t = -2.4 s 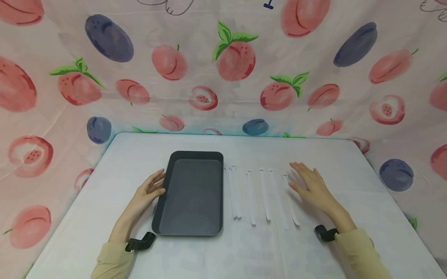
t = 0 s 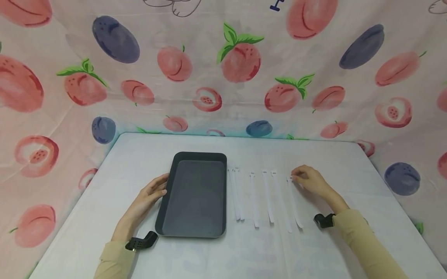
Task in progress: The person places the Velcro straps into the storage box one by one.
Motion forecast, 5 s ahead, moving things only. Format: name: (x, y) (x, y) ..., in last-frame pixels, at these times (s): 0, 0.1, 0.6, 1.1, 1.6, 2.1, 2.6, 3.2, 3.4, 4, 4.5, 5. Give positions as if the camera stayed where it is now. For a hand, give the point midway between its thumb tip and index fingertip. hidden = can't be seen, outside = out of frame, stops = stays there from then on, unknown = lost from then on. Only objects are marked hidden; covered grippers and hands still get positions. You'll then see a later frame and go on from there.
right hand: (293, 175) (293, 175) (296, 175) (299, 175) (298, 176) (301, 176) (303, 176) (303, 175) (304, 174) (306, 174) (308, 174) (310, 173)

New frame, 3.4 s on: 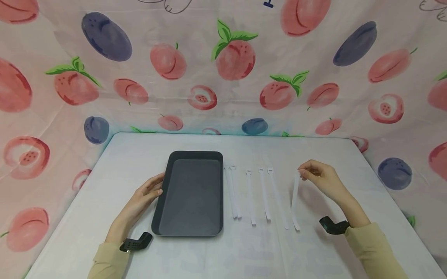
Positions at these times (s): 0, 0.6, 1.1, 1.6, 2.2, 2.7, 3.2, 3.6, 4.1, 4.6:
white Velcro strap: (294, 200) (295, 200) (296, 200) (297, 201) (298, 197) (288, 191) (278, 188) (272, 190) (262, 190) (250, 189)
right hand: (299, 171) (301, 172) (303, 172) (305, 170) (308, 164) (303, 160) (294, 156) (287, 157) (278, 155) (263, 152)

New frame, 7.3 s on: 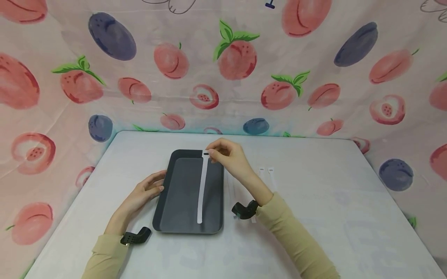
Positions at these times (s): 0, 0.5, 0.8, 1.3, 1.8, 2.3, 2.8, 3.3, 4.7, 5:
white Velcro strap: (202, 188) (193, 189) (189, 189) (183, 189) (178, 190) (173, 190) stops
right hand: (209, 151) (199, 152) (194, 153) (190, 155) (185, 157) (180, 157) (179, 160) stops

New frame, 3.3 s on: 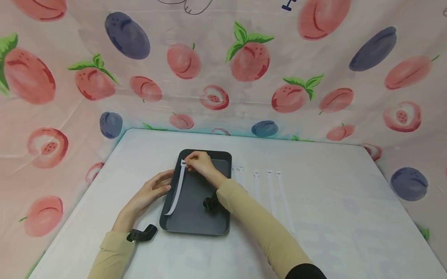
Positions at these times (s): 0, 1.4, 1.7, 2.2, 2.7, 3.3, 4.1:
right hand: (186, 161) (189, 161) (188, 161) (188, 161) (192, 162) (213, 159) (240, 162)

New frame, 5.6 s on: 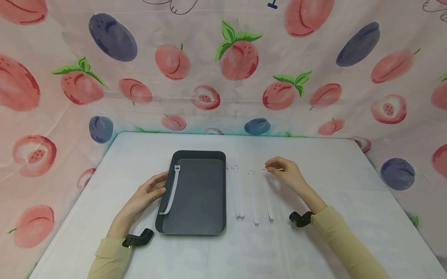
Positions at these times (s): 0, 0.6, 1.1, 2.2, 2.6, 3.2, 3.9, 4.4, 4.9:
right hand: (267, 166) (276, 164) (276, 165) (276, 167) (275, 166) (275, 166) (278, 164) (281, 163) (286, 161)

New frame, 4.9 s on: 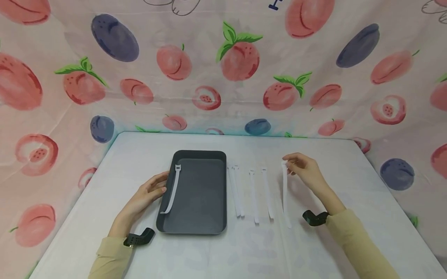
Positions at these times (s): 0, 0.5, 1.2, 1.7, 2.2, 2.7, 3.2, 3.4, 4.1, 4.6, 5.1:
white Velcro strap: (285, 195) (287, 194) (289, 189) (285, 185) (276, 185) (264, 185) (249, 185) (243, 185) (213, 184) (200, 185) (191, 186)
right hand: (286, 161) (290, 161) (291, 156) (287, 151) (277, 149) (265, 148) (247, 149) (239, 149) (210, 148) (198, 149) (192, 149)

